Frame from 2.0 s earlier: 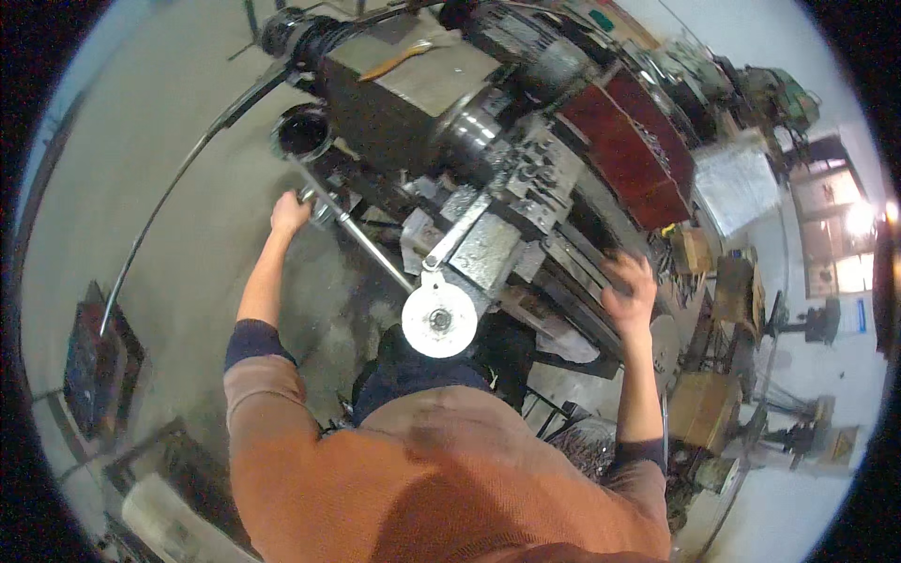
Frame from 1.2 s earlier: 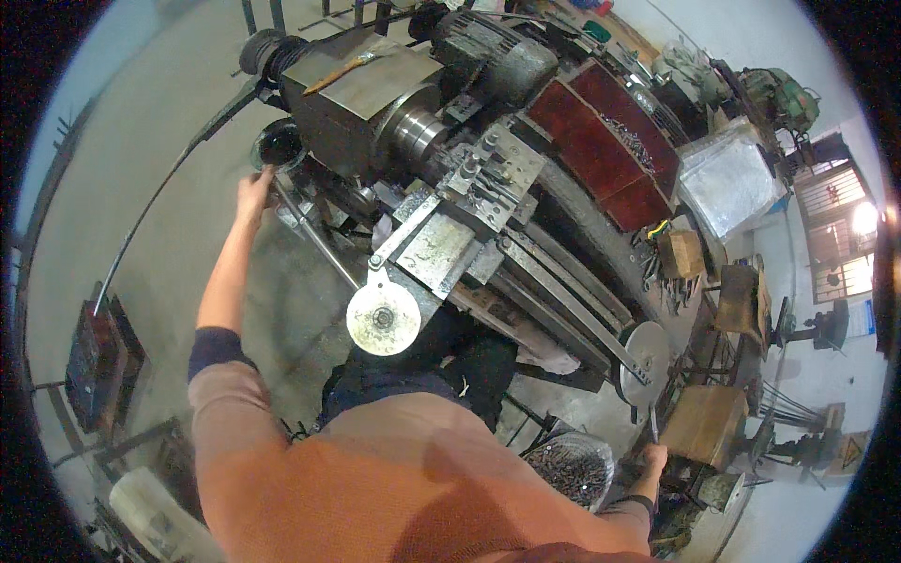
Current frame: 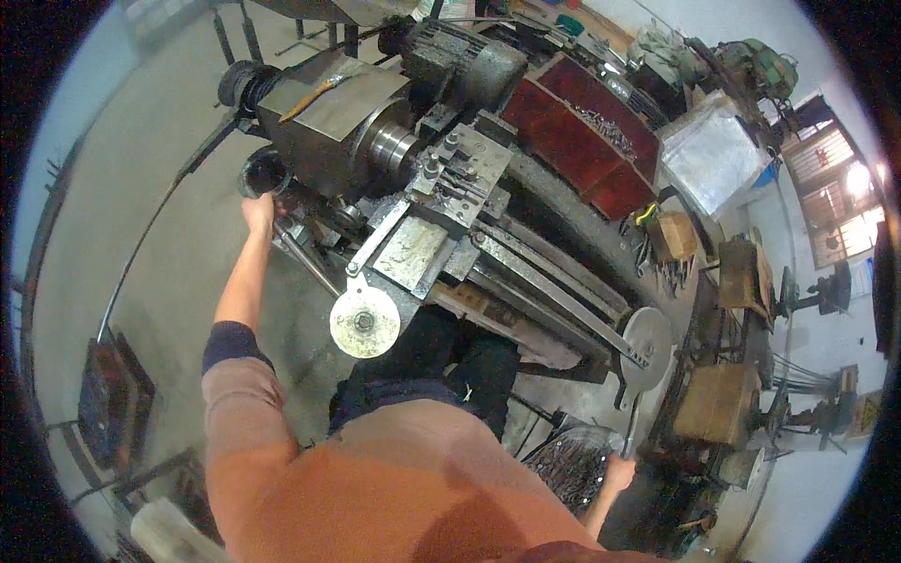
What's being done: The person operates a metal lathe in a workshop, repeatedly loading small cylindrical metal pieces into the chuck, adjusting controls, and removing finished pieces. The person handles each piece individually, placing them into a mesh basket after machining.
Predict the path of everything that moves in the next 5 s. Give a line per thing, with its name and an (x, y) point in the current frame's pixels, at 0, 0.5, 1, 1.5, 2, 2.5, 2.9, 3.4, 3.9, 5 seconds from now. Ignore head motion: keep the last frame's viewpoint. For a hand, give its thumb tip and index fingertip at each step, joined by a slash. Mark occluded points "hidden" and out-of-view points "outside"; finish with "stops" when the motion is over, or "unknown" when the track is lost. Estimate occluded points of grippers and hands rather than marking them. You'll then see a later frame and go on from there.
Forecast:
straight steel lever with bright disc: (303, 255) (282, 285) (268, 298) stops
steel lever with large grey disc: (629, 431) (656, 428) (631, 432) (665, 419) (679, 422) (679, 422) (679, 422) (679, 422) (679, 422) hidden
lathe tool slide block: (460, 176) (455, 188) (450, 195) (452, 194) (453, 201) stops
left hand: (270, 193)/(269, 197) (222, 246)/(216, 243) (206, 279)/(201, 274) (204, 273)/(202, 274) (271, 228)/(264, 222) (287, 229)/(283, 231) (268, 220)/(266, 212) (150, 254)/(139, 257) (202, 240)/(199, 238) (157, 221)/(157, 225)
right hand: (616, 452)/(623, 462) (649, 435)/(657, 442) (620, 452)/(626, 460) (659, 432)/(669, 436) (626, 426)/(649, 419) (666, 365)/(678, 354) (539, 197)/(539, 168) (412, 153)/(421, 150) (417, 167)/(397, 143) (417, 160)/(417, 152)

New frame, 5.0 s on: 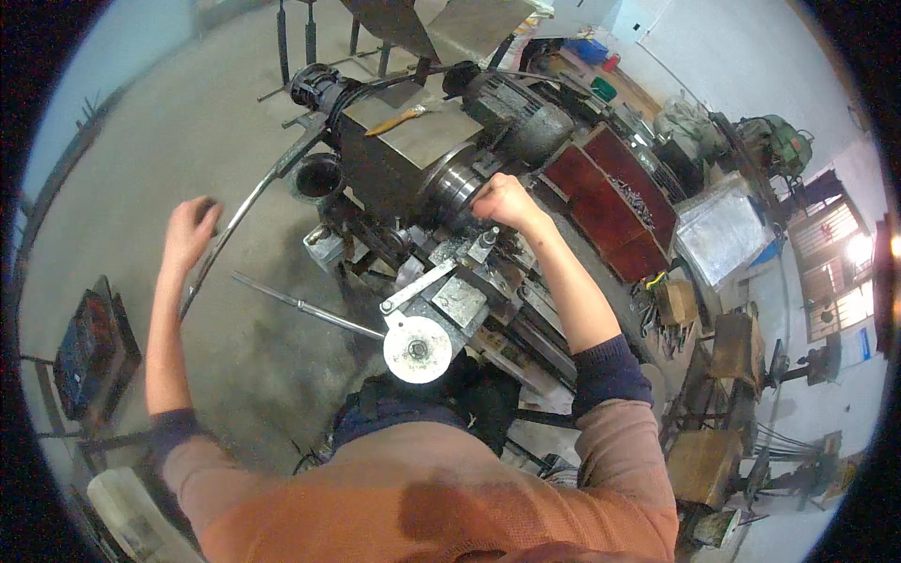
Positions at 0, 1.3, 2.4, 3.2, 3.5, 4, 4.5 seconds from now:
straight steel lever with bright disc: (308, 308) (308, 308) (315, 311) (349, 281) (358, 275) (362, 274) (354, 265)
steel lever with large grey disc: hidden hidden (626, 477) (644, 472) (629, 475) (661, 471) (667, 471)
lathe tool slide block: (504, 256) (504, 256) (509, 245) (514, 239) stops
left hand: (216, 204)/(212, 208) (311, 237)/(313, 228) (242, 249)/(242, 250) (299, 222)/(298, 224) (323, 203)/(315, 203) (321, 202)/(315, 198) (311, 242)/(303, 234)
right hand: (478, 209)/(477, 202) (614, 303)/(612, 285) (613, 492)/(621, 492) (637, 480)/(642, 482) (617, 486)/(623, 494) (655, 465)/(661, 470) (606, 478)/(623, 475)

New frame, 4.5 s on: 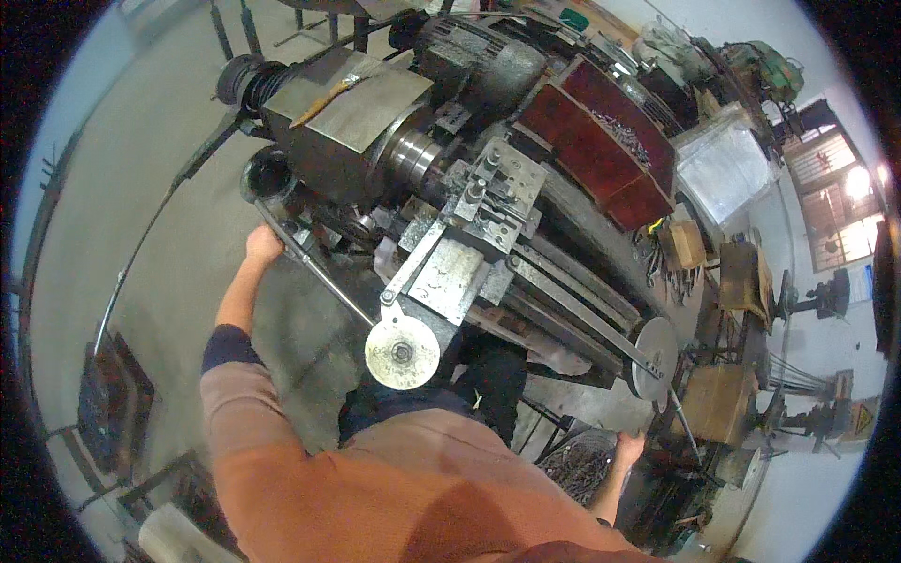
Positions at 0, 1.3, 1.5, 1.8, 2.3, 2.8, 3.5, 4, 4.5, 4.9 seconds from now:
long curved steel lever: (162, 208) (210, 206) (197, 231) (169, 299) stops
wooden-handled paintbrush: (325, 100) (325, 100) (325, 100) (325, 100) (320, 98) (368, 130) (441, 185) (429, 180) (373, 100) (347, 100)
small cylindrical metal piece: hidden (422, 159) (498, 146) (638, 173) (595, 305) (585, 322) (595, 351) (599, 361) (600, 368) (606, 388)
left hand: (282, 237)/(272, 231) (190, 284)/(173, 293) (190, 287)/(173, 283) (282, 130)/(264, 96) (308, 108)/(303, 97) (354, 97)/(352, 90) (427, 198)/(423, 192) (414, 187)/(412, 184) (346, 119)/(355, 115) (320, 123)/(320, 105)
right hand: (625, 433)/(641, 428) (430, 184)/(437, 169) (502, 165)/(514, 153) (633, 196)/(644, 173) (598, 322)/(603, 303) (587, 341)/(591, 318) (595, 369)/(601, 347) (602, 377)/(605, 356) (599, 382)/(605, 363) (602, 403)/(612, 387)

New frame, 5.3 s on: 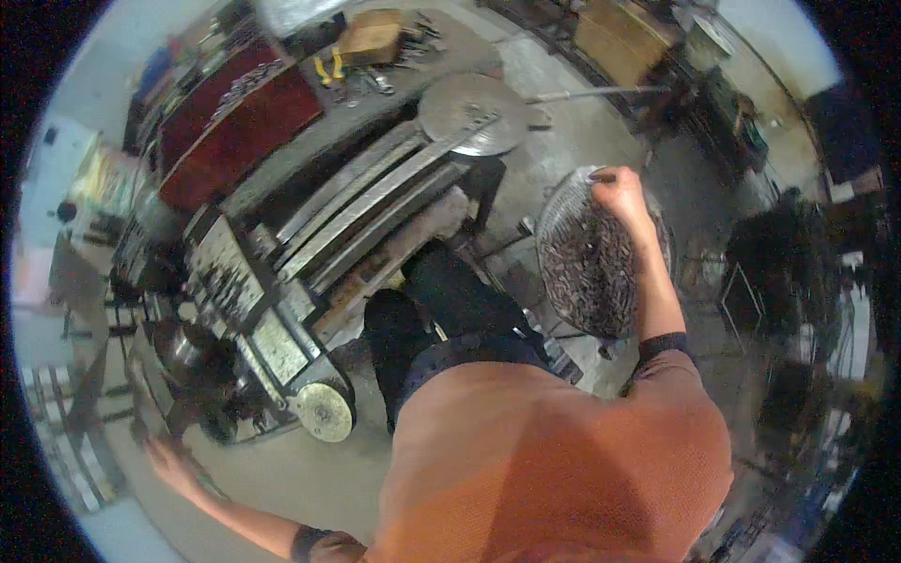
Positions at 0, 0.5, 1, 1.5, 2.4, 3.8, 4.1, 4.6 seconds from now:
small cylindrical metal piece: hidden hidden (555, 204) (336, 321) (204, 324) (191, 334) stops
left hand: (151, 436)/(144, 431) (155, 469)/(149, 464) (197, 488)/(190, 478) (346, 320)/(339, 319) (218, 502)/(209, 501) (247, 469)/(242, 473) (255, 415)/(253, 416) (276, 435)/(269, 444)
right hand: (595, 189)/(594, 176) (575, 242)/(578, 226) (564, 223)/(552, 203) (409, 320)/(357, 316) (221, 315)/(213, 310) (221, 324)/(202, 318) (411, 169)/(395, 152) (526, 114)/(522, 100)

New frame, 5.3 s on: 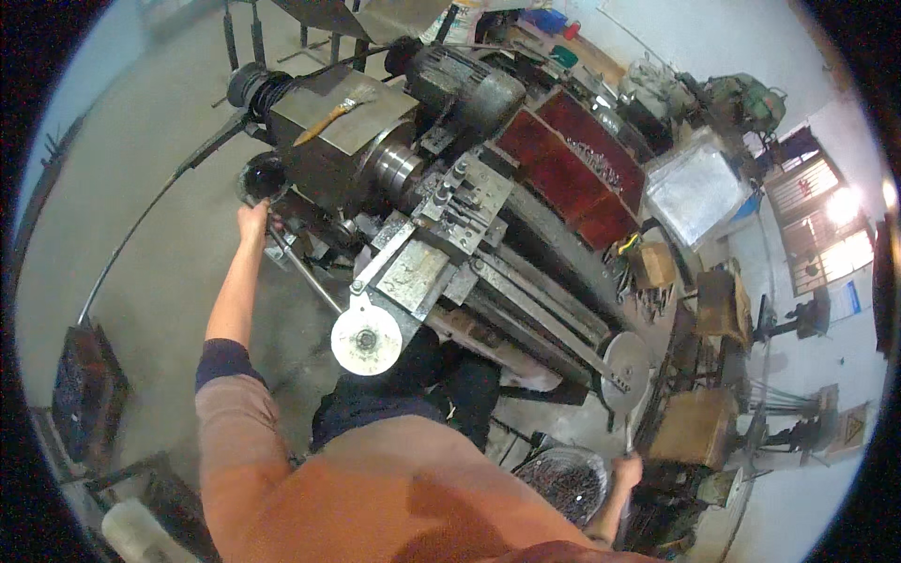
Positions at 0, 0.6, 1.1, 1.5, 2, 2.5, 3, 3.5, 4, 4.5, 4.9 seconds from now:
long curved steel lever: (162, 191) (162, 191) (162, 191) (162, 191) (162, 191) (162, 191) (162, 191) (162, 191) (166, 186) (192, 221) (193, 213)
straight steel lever with bright disc: (300, 266) (308, 271) (304, 266) (282, 280) (264, 318) stops
steel lever with large grey disc: (628, 443) (611, 467) (609, 457) (639, 456) (612, 456) (626, 446) (660, 439) stops
lathe tool slide block: (462, 204) (463, 205) (471, 209) (476, 217) (459, 212) (468, 214) (451, 225) stops
left hand: (270, 197)/(270, 206) (276, 206)/(274, 205) (272, 200)/(274, 202) (229, 230)/(228, 229) (197, 291)/(191, 282) (191, 293)/(189, 290) (264, 235)/(252, 230) (273, 245)/(268, 238) (156, 186)/(151, 179) (177, 276)/(164, 286) (279, 239)/(273, 228)
right hand: (620, 459)/(628, 456) (593, 495)/(602, 503) (593, 472)/(607, 477) (632, 462)/(639, 468) (599, 480)/(604, 488) (616, 464)/(627, 465) (637, 438)/(658, 432) (634, 429)/(646, 420) (454, 190)/(449, 170) (420, 185)/(424, 177) (419, 184)/(425, 175)

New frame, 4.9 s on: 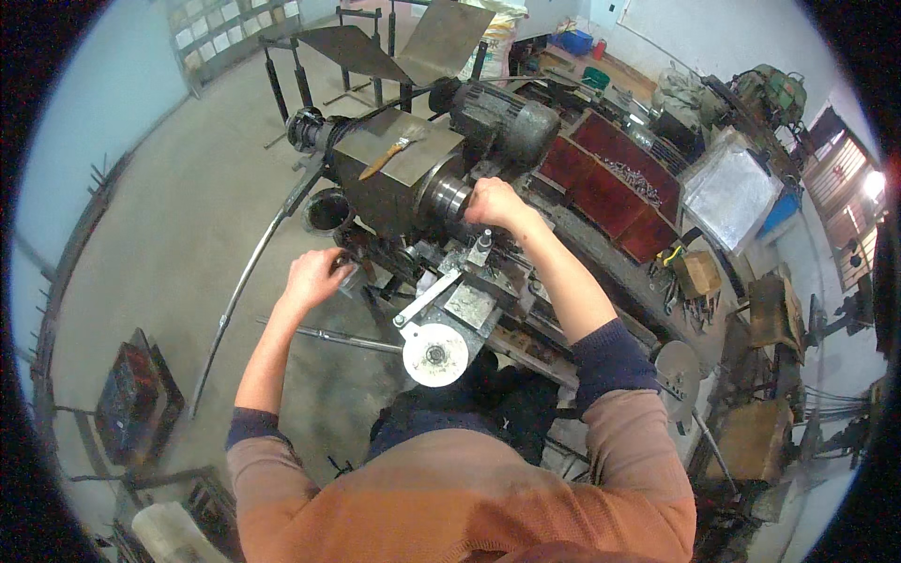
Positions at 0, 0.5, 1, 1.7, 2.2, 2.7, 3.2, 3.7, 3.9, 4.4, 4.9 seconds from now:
long curved steel lever: (259, 251) (259, 251) (259, 251) (259, 251) (259, 251) (259, 251) (259, 251) (259, 251) (267, 237) (263, 251) (231, 220)
small cylindrical metal piece: (469, 205) (472, 267) (486, 280) (484, 297) (489, 296) (488, 289) (479, 281) (478, 218) (478, 209) stops
left hand: (349, 267)/(342, 257) (464, 259)/(470, 276) (471, 274)/(485, 294) (476, 286)/(486, 306) (480, 291)/(487, 308) (478, 286)/(485, 307) (476, 283)/(469, 293) (392, 256)/(390, 234) (267, 243)/(261, 226) (243, 297)/(235, 284) (203, 243)/(202, 235)
right hand: (473, 214)/(477, 206) (486, 301)/(472, 282) (502, 327)/(487, 289) (498, 341)/(487, 305) (509, 338)/(490, 307) (516, 334)/(490, 301) (502, 322)/(480, 297) (499, 236)/(480, 219) (485, 216)/(481, 209) (477, 218)/(478, 210) (474, 213)/(479, 210)

